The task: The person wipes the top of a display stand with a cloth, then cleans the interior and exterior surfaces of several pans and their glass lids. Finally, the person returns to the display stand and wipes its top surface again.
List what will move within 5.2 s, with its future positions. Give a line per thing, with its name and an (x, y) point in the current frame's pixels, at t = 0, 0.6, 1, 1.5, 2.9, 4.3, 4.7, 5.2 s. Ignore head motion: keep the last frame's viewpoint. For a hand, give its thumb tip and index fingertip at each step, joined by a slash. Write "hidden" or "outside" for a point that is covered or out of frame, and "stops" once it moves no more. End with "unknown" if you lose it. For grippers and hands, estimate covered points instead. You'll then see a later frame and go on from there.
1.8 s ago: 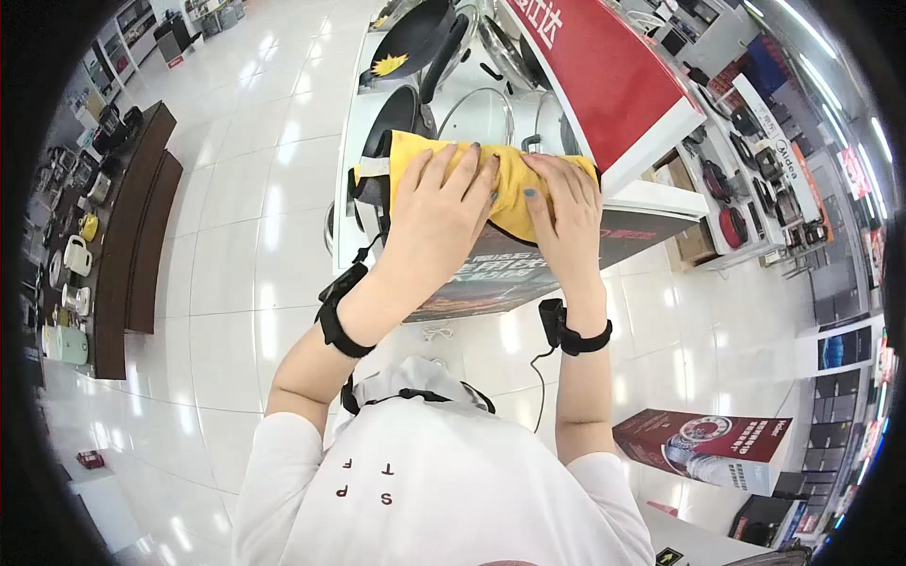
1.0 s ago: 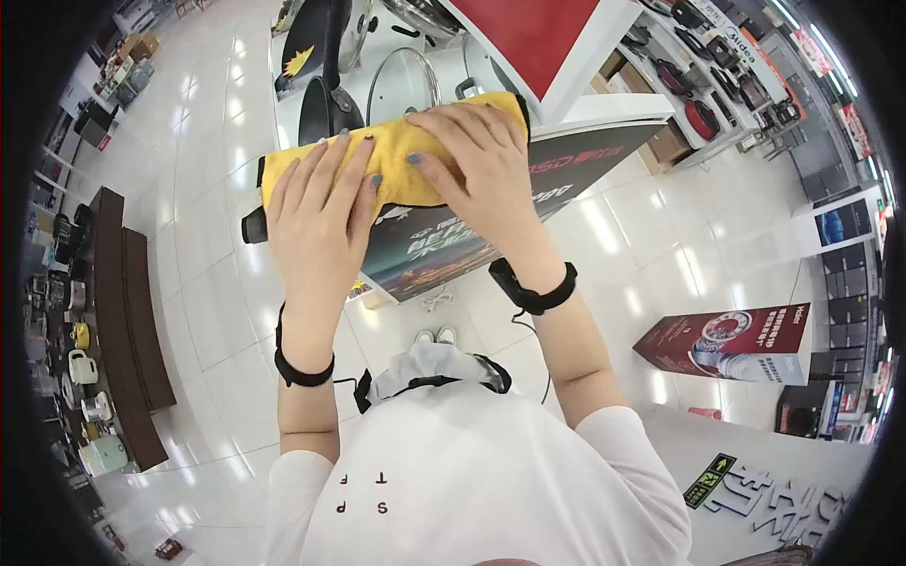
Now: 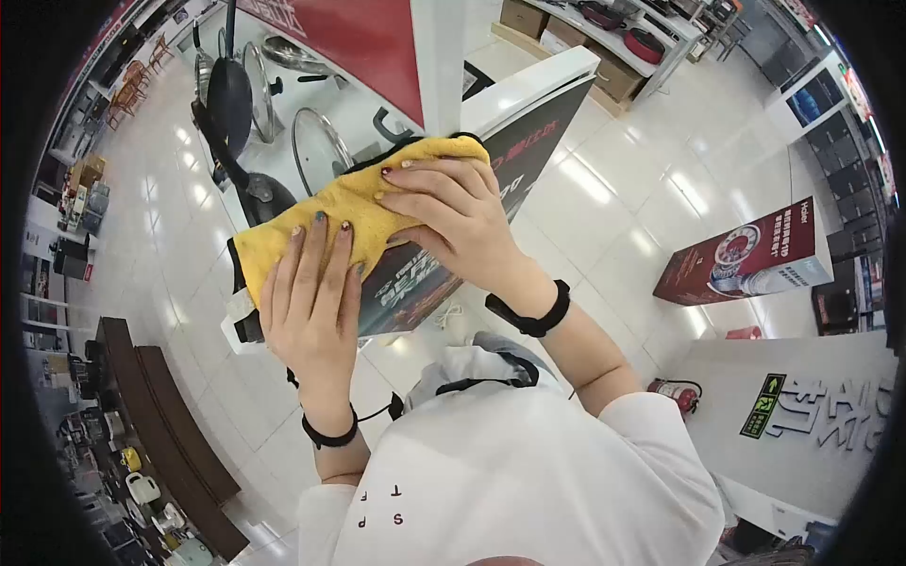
yellow cleaning cloth with black trim: (357, 209) (510, 111) (561, 67) (559, 72) (542, 126) (466, 162) (320, 262) (256, 305)
left hand: (346, 266)/(342, 232) (521, 165)/(511, 134) (588, 87)/(580, 59) (571, 90)/(566, 62) (567, 150)/(560, 131) (463, 207)/(445, 184) (309, 308)/(289, 278) (270, 348)/(234, 324)
right hand: (400, 238)/(389, 204) (545, 124)/(540, 101) (595, 72)/(592, 50) (587, 71)/(582, 51) (557, 147)/(547, 129) (506, 162)/(491, 150) (381, 251)/(350, 227) (305, 292)/(285, 261)

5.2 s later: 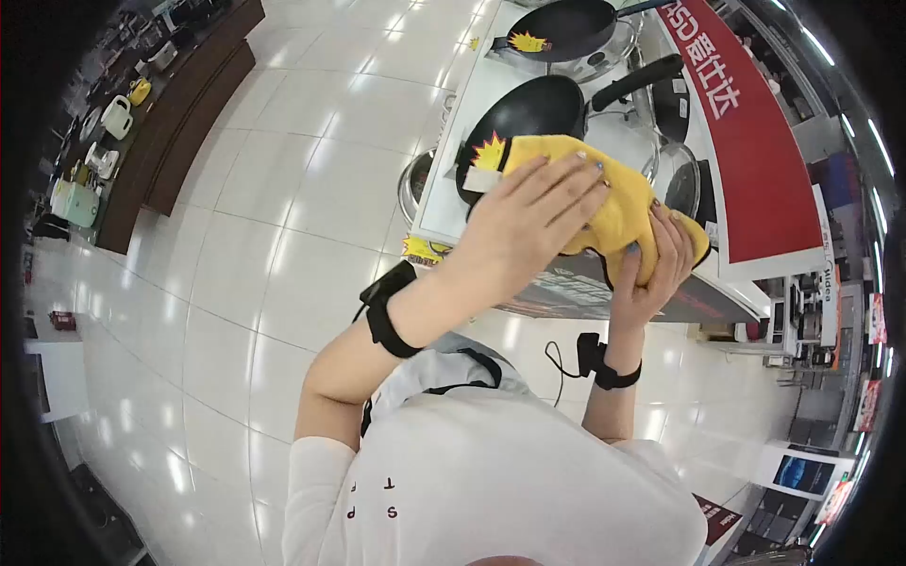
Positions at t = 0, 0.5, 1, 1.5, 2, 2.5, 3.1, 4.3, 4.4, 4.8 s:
yellow cleaning cloth with black trim: (606, 198) (592, 188) (585, 177) (447, 122) (468, 71) (491, 90) (502, 93) (537, 120) (535, 119) (486, 96)
left hand: (571, 226)/(604, 189) (539, 190)/(578, 174) (532, 159)/(570, 151) (434, 97)/(448, 102) (459, 64)/(477, 64) (476, 85)/(499, 84) (488, 85)/(512, 84) (509, 110)/(531, 114) (505, 108)/(530, 111) (457, 82)/(486, 91)
right hand: (633, 241)/(650, 215) (617, 237)/(631, 220) (601, 215)/(614, 223) (437, 159)/(452, 155) (453, 79)/(470, 76) (467, 109)/(496, 104) (478, 96)/(506, 103) (527, 112)/(547, 125) (525, 109)/(545, 122) (466, 92)/(493, 99)

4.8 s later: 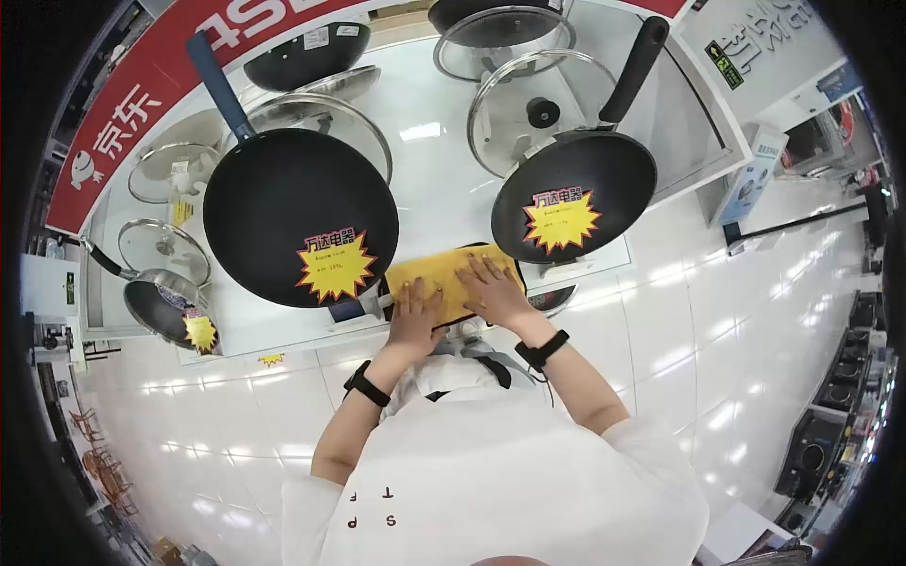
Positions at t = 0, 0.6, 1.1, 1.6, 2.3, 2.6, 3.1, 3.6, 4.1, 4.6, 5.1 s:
yellow cleaning cloth with black trim: (450, 283) (428, 231) (481, 287) (432, 281) (481, 282) (450, 282) (423, 221) (439, 259) (443, 250) (475, 279) (552, 295)
left hand: (441, 328)/(435, 288) (428, 287)/(416, 247) (457, 338)/(470, 296) (429, 335)/(424, 296) (467, 322)/(475, 288) (442, 327)/(446, 294) (451, 273)/(414, 240) (454, 319)/(435, 274) (461, 304)/(443, 259) (460, 331)/(469, 291) (513, 336)/(536, 309)
right hand: (466, 306)/(457, 271) (434, 249)/(423, 219) (503, 319)/(497, 281) (458, 309)/(436, 278) (498, 314)/(495, 276) (461, 306)/(456, 276) (415, 239)/(409, 211) (453, 278)/(447, 247) (460, 263)/(455, 233) (501, 299)/(492, 280) (571, 317)/(565, 297)

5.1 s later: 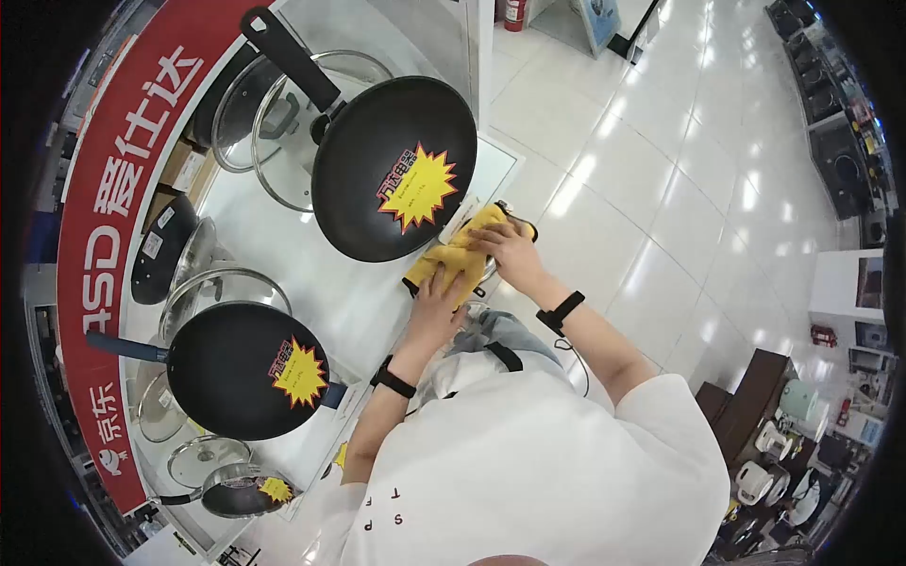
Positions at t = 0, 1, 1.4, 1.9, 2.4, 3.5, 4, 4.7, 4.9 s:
yellow cleaning cloth with black trim: (463, 253) (463, 253) (423, 303) (382, 341) (387, 354) (349, 433) (356, 427) (322, 459) (301, 444)
left hand: (463, 311)/(461, 275) (457, 307)/(457, 279) (429, 337)/(419, 313) (410, 362)/(374, 352) (405, 376)/(386, 364) (361, 454)/(342, 439) (364, 451)/(348, 435) (337, 475)/(309, 467) (320, 460)/(293, 452)
right hand: (495, 255)/(473, 245) (493, 248)/(473, 238) (451, 295)/(434, 291) (405, 325)/(384, 328) (406, 334)/(390, 338) (370, 430)/(356, 430) (370, 422)/(363, 418) (339, 462)/(320, 446) (318, 450)/(296, 427)

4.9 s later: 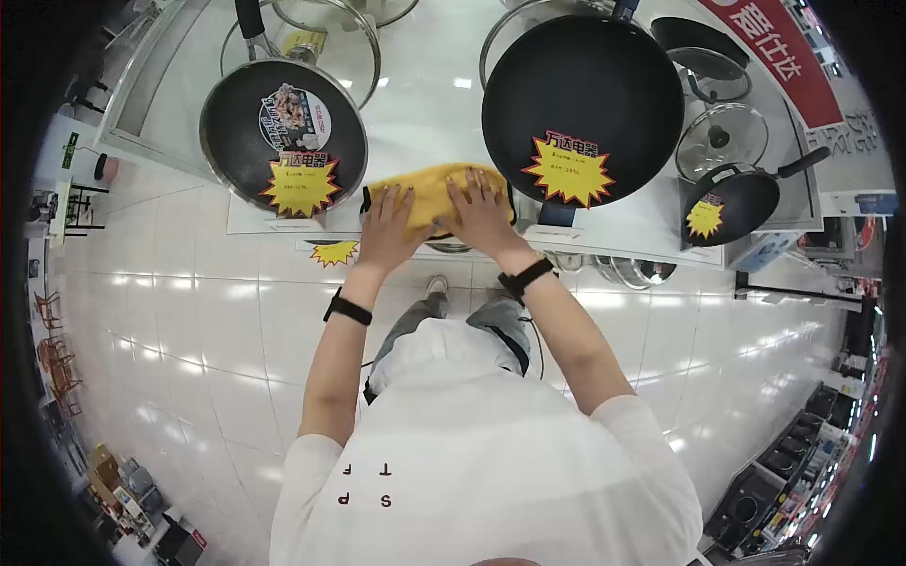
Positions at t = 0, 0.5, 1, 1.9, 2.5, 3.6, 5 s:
yellow cleaning cloth with black trim: (432, 195) (440, 221) (430, 160) (431, 173) (434, 184) (434, 208) (636, 223)
left hand: (427, 229)/(410, 190) (423, 243)/(409, 206) (426, 183)/(415, 150) (419, 194)/(405, 161) (420, 204)/(411, 170) (421, 220)/(419, 187) (617, 241)/(621, 206)
right hand: (440, 221)/(452, 180) (452, 249)/(455, 203) unknown

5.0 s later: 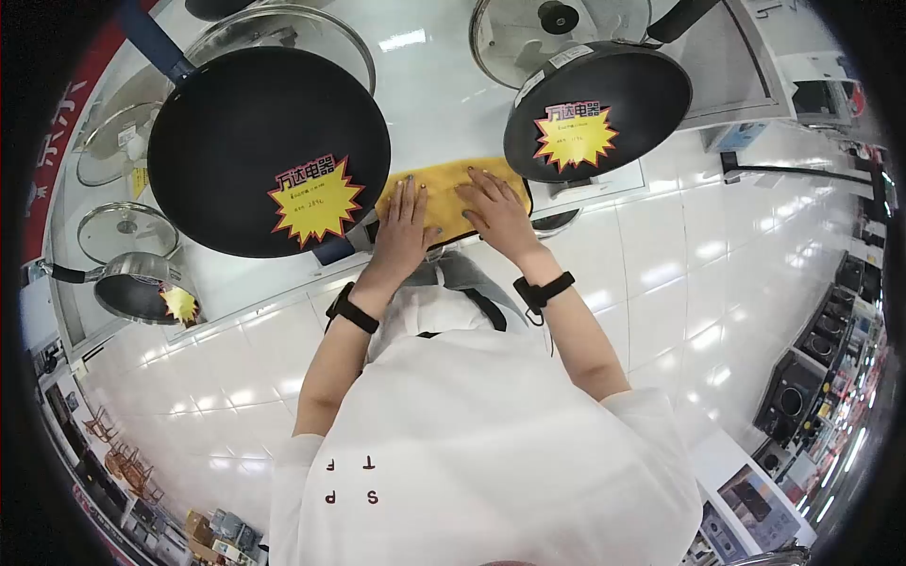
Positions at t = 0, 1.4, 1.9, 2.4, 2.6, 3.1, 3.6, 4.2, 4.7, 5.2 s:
yellow cleaning cloth with black trim: (450, 198) (441, 184) (427, 131) (462, 205) (473, 211) (533, 218) (577, 213) (620, 190) (620, 179) (627, 189)
left hand: (434, 229)/(421, 187) (448, 234)/(417, 187) (450, 188)/(414, 149) (451, 256)/(436, 199) (460, 262)/(456, 204) (506, 262)/(511, 215) (562, 253)/(563, 217) (606, 236)/(606, 206) (608, 239)/(609, 205) (614, 238)/(616, 207)
right hand: (468, 215)/(463, 189) (454, 207)/(454, 163) (426, 144)/(410, 118) (476, 235)/(477, 197) (501, 239)/(493, 215) (558, 237)/(550, 218) (606, 229)/(597, 212) (631, 207)/(627, 183) (619, 175)/(612, 147) (632, 206)/(632, 186)

